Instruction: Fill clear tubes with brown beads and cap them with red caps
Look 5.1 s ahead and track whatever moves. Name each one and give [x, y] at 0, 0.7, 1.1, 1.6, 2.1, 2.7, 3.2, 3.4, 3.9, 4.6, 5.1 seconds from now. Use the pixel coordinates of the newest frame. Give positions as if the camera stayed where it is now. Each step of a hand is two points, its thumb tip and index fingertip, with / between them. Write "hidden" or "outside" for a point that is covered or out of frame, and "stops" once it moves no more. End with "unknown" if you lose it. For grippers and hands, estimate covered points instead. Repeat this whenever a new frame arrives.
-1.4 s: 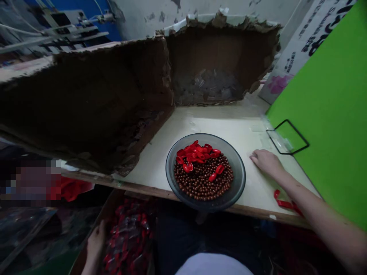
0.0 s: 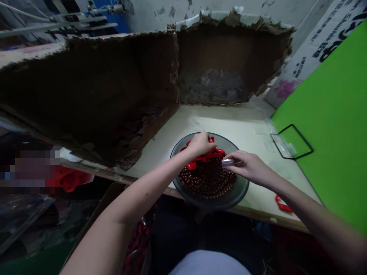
clear plastic tube: [228, 163] [217, 168] [210, 172] [200, 177] [209, 164] [213, 172] [202, 164] [202, 162] [202, 161] [198, 164] [207, 166]
red flip cap: [211, 141] [199, 140] [199, 140] [199, 140] [199, 140] [199, 140] [199, 140] [199, 140] [201, 138] [223, 162] [225, 151]
left hand: [216, 146]/[210, 143] [190, 159]/[193, 154] [188, 160]/[192, 155] [186, 159]/[190, 155] [207, 170]/[209, 162] [214, 180]/[216, 169] [204, 175]/[204, 160] [205, 174]/[205, 158] [208, 176]/[204, 156] [201, 167]/[200, 165] [213, 166]/[210, 164]
right hand: [227, 166]/[224, 163] [218, 173]/[212, 166] [221, 161]/[219, 165] [203, 180]/[199, 177] [209, 171]/[208, 163] [221, 175]/[215, 167] [223, 179]/[222, 177] [221, 162]/[217, 160] [199, 166]/[197, 163] [221, 161]/[218, 150] [224, 148]/[230, 141]

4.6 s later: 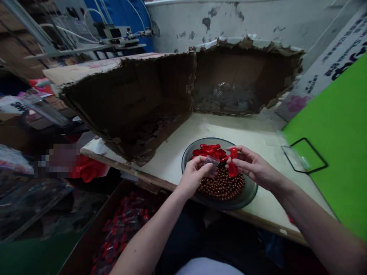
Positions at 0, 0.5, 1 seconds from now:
clear plastic tube: [211, 162] [219, 164] [221, 168]
red flip cap: [233, 163] [235, 154] [228, 157]
left hand: [214, 164]/[212, 164] [224, 164]/[221, 164] [225, 165]/[226, 165]
right hand: [232, 160]/[229, 152] [235, 150]/[241, 145] [226, 153]/[224, 143]

